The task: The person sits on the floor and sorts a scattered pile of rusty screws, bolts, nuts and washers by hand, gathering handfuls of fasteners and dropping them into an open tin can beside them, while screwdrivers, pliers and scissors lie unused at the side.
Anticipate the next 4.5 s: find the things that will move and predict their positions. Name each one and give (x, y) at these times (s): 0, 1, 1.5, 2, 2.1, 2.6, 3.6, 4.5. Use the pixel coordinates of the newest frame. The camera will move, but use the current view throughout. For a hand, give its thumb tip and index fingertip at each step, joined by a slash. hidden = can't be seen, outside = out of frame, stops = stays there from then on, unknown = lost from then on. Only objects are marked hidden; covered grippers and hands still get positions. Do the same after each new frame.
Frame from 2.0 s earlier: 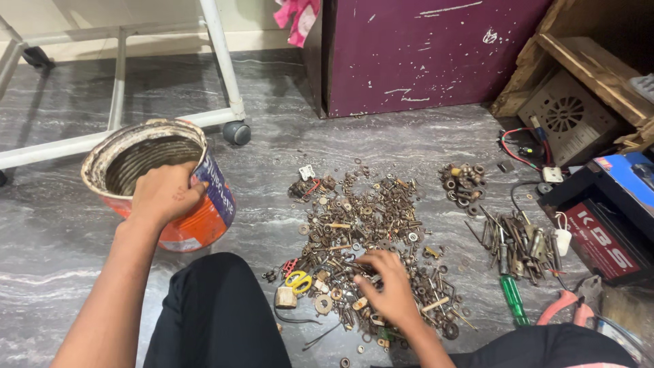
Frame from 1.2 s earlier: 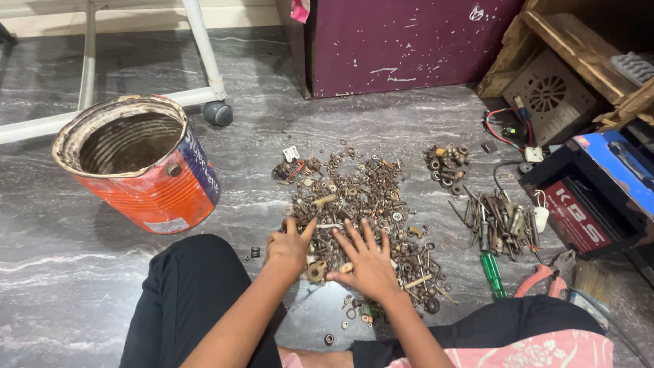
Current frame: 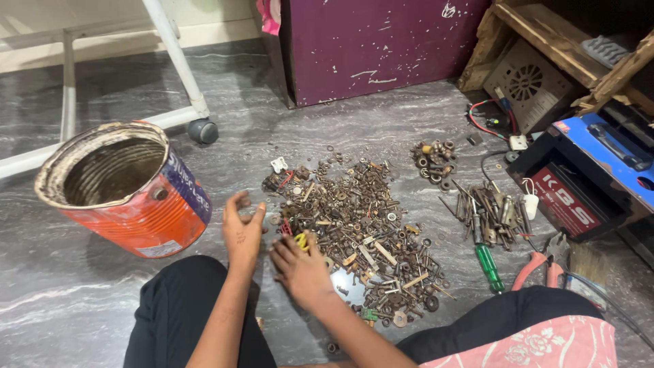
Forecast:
yellow-handled scissors: (300, 241) (327, 229) stops
cream plastic block: (320, 259) (320, 259) (320, 259) (346, 270) (347, 273) (353, 255) (354, 244) (377, 248)
left hand: (262, 208)/(246, 195) (303, 254)/(293, 218) (314, 265)/(311, 222) (328, 265)/(335, 226) (337, 267)/(341, 233) (349, 249)/(355, 249) (322, 227)/(336, 236) (358, 230)/(349, 207)
right hand: (275, 280)/(271, 251) (387, 270)/(389, 219) (390, 287)/(403, 238) (377, 274)/(374, 258) (374, 270)/(375, 258) (368, 258)/(367, 234) (351, 263)/(344, 228) (381, 238)/(361, 234)

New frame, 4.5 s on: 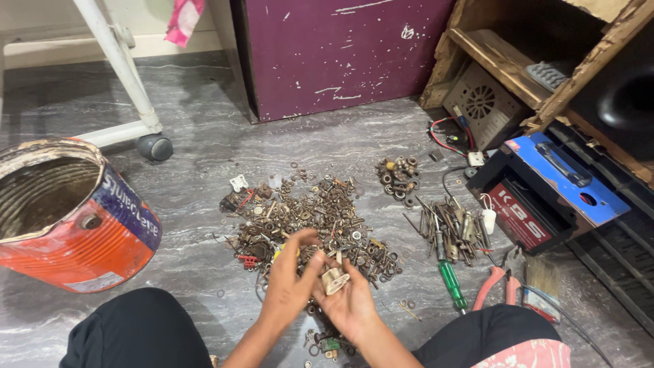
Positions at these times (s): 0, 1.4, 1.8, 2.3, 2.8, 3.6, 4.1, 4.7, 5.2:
yellow-handled scissors: (286, 255) (286, 255) (286, 255) (286, 255) (288, 265) (253, 277) (222, 289) stops
left hand: (318, 255)/(310, 230) (226, 204)/(207, 200) (76, 142)/(46, 155) (196, 199)/(174, 170) (280, 277)/(290, 257) (239, 265)/(234, 241) (285, 276)/(294, 254) (285, 282)/(288, 258) (283, 246)/(289, 245)
right hand: (345, 259)/(324, 256) (323, 263)/(337, 241) (318, 275)/(328, 250) (319, 274)/(325, 252) (349, 259)/(349, 241) (313, 281)/(317, 270) (314, 275)/(317, 267) (311, 275)/(308, 265) (303, 261)/(303, 249)

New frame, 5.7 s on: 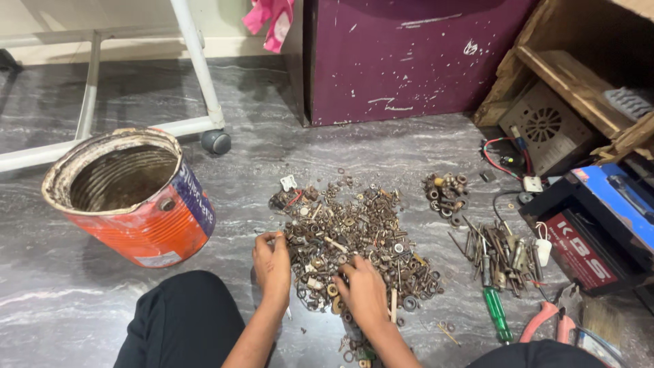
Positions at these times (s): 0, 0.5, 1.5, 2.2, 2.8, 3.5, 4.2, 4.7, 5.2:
large brass washer: (337, 304) (337, 304) (337, 304) (341, 301) (369, 262) stops
handful of rusty fasteners: hidden (321, 281) (300, 246) (296, 255) (260, 253) (267, 250) (249, 250) (290, 253) (286, 250)
left hand: (281, 235)/(277, 237) (311, 247)/(328, 258) (317, 249)/(305, 255) (296, 229)/(303, 240) (241, 227)/(254, 238) (241, 228)/(262, 237) (216, 225)/(245, 236) (290, 246)/(282, 251) (291, 262)/(274, 244)
right hand: (337, 279)/(342, 273) (354, 262)/(354, 252) (354, 296)/(356, 279) (343, 309)/(345, 290) (335, 293)/(338, 274) (312, 277)/(305, 285) (495, 184)/(466, 165) (415, 284)/(427, 258) (394, 247)/(392, 234)

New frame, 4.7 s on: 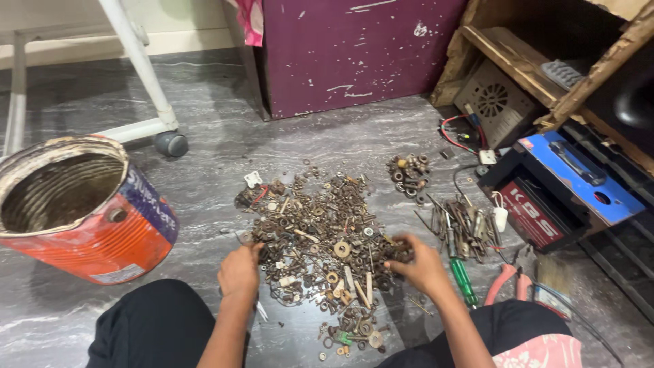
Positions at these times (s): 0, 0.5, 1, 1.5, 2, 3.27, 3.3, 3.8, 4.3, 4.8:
handful of rusty fasteners: (262, 250) (257, 248) (260, 242) (267, 242) (267, 242) (320, 274) stops
left hand: (261, 243)/(254, 249) (264, 259)/(244, 243) (264, 249)/(249, 244) (271, 249)/(253, 244) (274, 246)/(259, 247) (314, 253)/(321, 251) (313, 253)/(320, 249) (313, 249)/(321, 259) (313, 248)/(328, 258) (312, 244)/(328, 257)
right hand: (386, 264)/(396, 237) (363, 231)/(360, 218) (352, 217)/(352, 197) (244, 160)/(222, 140) (105, 84)/outside (330, 268)/(321, 252) (329, 269)/(320, 253) (340, 255)/(338, 241) (344, 256)/(338, 254) (338, 259)/(336, 245)

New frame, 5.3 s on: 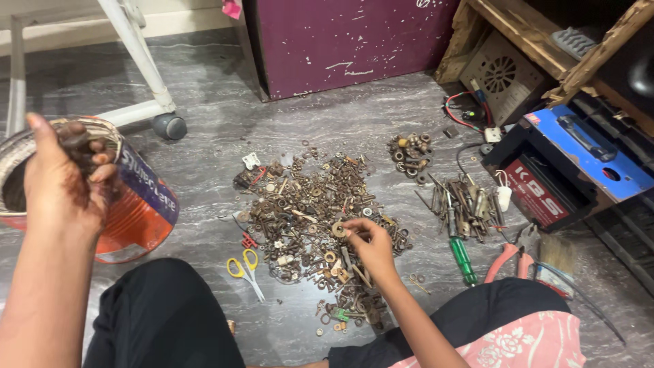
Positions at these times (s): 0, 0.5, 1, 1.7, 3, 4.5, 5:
left hand: (31, 117)/(86, 132) (281, 238)/(272, 242) (281, 274)/(277, 258) (304, 273)/(288, 264) (276, 260)/(278, 253) (295, 236)/(290, 230) (289, 226)/(282, 224)
right hand: (346, 233)/(344, 227) (323, 290)/(322, 275) (302, 270)/(304, 260) (323, 230)/(319, 235) (317, 253)/(315, 237) (332, 223)/(330, 221) (319, 250)/(317, 240)

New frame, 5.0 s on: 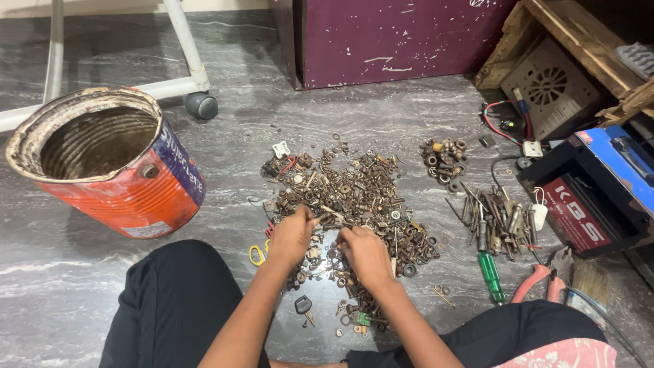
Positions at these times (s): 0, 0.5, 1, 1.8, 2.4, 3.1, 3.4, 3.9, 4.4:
handful of rusty nuts and bolts: (363, 235) (357, 241) (382, 236) (377, 225) (381, 221) (385, 216) (400, 214) hidden hidden
handful of rusty nuts and bolts: hidden (301, 215) (295, 212) (284, 206) hidden hidden hidden (312, 204) hidden
left hand: (314, 220)/(306, 217) (304, 193)/(311, 201) (327, 230)/(330, 224) (275, 187)/(288, 187) (340, 224)/(342, 216) (326, 226)/(320, 220) (331, 227)/(316, 218) (311, 189)/(320, 193) (320, 183)/(312, 190)
right hand: (344, 249)/(342, 239) (356, 220)/(353, 228) (395, 216)/(388, 229) (385, 203)/(370, 208) (354, 221)/(360, 215) (390, 204)/(387, 210) (409, 186)/(395, 204) (358, 222)/(353, 215) (364, 212)/(366, 212)

